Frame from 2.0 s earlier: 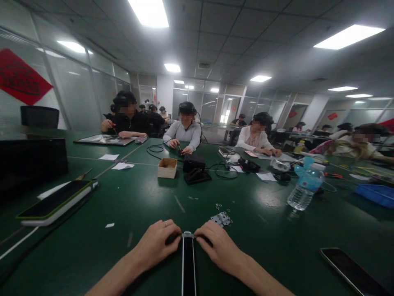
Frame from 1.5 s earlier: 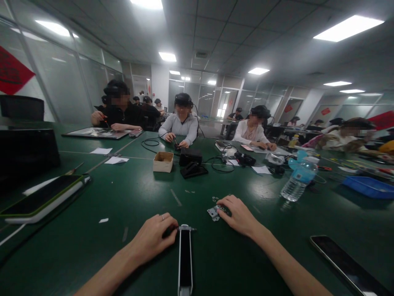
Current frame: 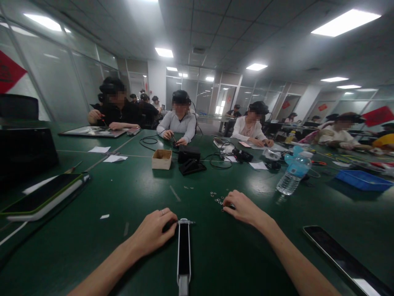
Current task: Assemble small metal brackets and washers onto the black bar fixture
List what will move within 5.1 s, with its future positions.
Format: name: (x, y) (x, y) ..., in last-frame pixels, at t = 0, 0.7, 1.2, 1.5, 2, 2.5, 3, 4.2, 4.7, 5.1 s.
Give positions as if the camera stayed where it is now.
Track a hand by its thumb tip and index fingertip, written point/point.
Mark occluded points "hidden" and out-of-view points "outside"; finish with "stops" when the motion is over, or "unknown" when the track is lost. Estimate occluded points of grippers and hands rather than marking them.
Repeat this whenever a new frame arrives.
black bar fixture with silver frame: (184, 251) (184, 251) (184, 251) (184, 252) (183, 251) (169, 253) (163, 251) (176, 250) (192, 247) (190, 249)
small metal washer: (223, 206) (196, 217) (195, 223) (194, 222) (193, 222) (191, 233) (188, 237) (191, 220) (192, 216) (191, 220)
left hand: (175, 225)/(177, 225) (175, 225)/(177, 225) (175, 226)/(177, 226) (174, 226)/(178, 225) (174, 225)/(179, 224) (174, 223)/(178, 228) (170, 225)/(179, 225) (169, 220)/(178, 216) (174, 222)/(176, 225) (176, 223)/(177, 225)
right hand: (224, 208)/(223, 208) (200, 218)/(197, 220) (197, 225)/(196, 226) (197, 226)/(195, 224) (196, 226)/(193, 224) (195, 233)/(191, 238) (192, 241)/(188, 244) (191, 221)/(195, 220) (192, 215)/(191, 216) (193, 221)/(189, 221)

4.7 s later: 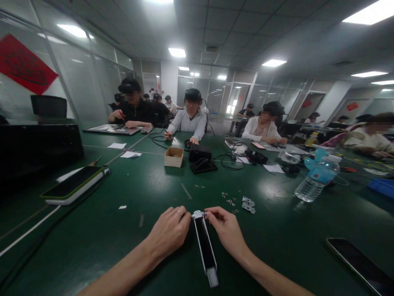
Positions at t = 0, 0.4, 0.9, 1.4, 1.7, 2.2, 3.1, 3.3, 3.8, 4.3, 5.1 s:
black bar fixture with silver frame: (204, 244) (201, 245) (199, 244) (199, 244) (199, 244) (199, 244) (199, 244) (198, 245) (198, 245) (191, 250) (203, 250)
small metal washer: hidden hidden hidden hidden hidden (234, 207) (207, 216) (207, 217) (206, 217) (207, 225) (207, 219)
right hand: (205, 212)/(203, 213) (205, 219)/(201, 218) (205, 221)/(203, 220) (206, 220)/(203, 219) (212, 218)/(208, 214) (237, 211)/(234, 212) (211, 220)/(206, 217) (211, 220)/(206, 217) (209, 219)/(205, 218) (208, 228)/(207, 229) (209, 221)/(208, 221)

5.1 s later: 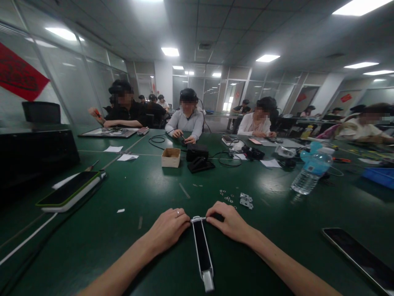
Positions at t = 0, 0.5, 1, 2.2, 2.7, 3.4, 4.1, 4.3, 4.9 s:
small metal washer: hidden hidden hidden hidden (235, 201) (207, 216) (207, 217) stops
right hand: (208, 219)/(207, 219) (215, 212)/(213, 210) (236, 206)/(235, 207) (238, 208)/(238, 212) (237, 204)/(237, 209) (209, 215)/(207, 218) (210, 218)/(206, 219) (209, 219)/(205, 219) (206, 223)/(204, 219)

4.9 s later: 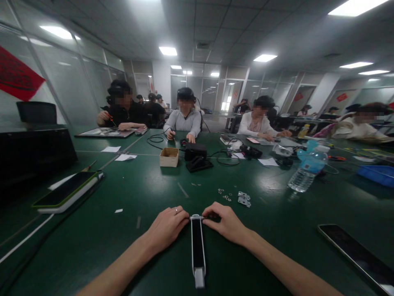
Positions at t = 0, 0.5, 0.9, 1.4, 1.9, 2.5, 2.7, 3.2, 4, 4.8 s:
right hand: (204, 222)/(203, 217) (204, 221)/(204, 218) (204, 223)/(201, 218) (204, 221)/(202, 219) (204, 221)/(202, 219) (212, 211)/(209, 206) (229, 195)/(225, 194) (228, 199)/(227, 200) stops

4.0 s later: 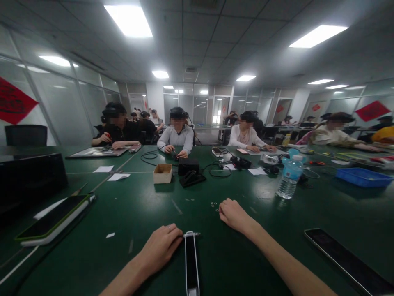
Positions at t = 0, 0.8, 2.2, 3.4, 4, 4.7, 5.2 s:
small metal washer: hidden (219, 213) (200, 233) (199, 232) hidden hidden hidden
right hand: (221, 212)/(221, 214) (221, 214)/(221, 216) (203, 235)/(199, 234) (202, 232)/(198, 233) (207, 223)/(203, 221) (217, 210)/(218, 211) (200, 231)/(197, 235)

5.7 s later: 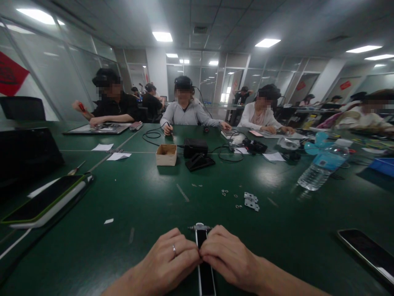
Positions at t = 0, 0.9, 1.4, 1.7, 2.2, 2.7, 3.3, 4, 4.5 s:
left hand: (197, 255)/(201, 262) (186, 229)/(190, 228) (187, 230)/(191, 227) (190, 231)/(192, 227) (190, 232)/(192, 228) (188, 234)/(192, 227) (184, 230)/(187, 232) stops
right hand: (207, 257)/(198, 261) (214, 230)/(209, 229) (213, 229)/(209, 230) (213, 229)/(208, 230) (213, 230)/(209, 230) (234, 205)/(229, 203) (246, 205)/(242, 203) (238, 206)/(237, 208) (237, 205)/(237, 206)

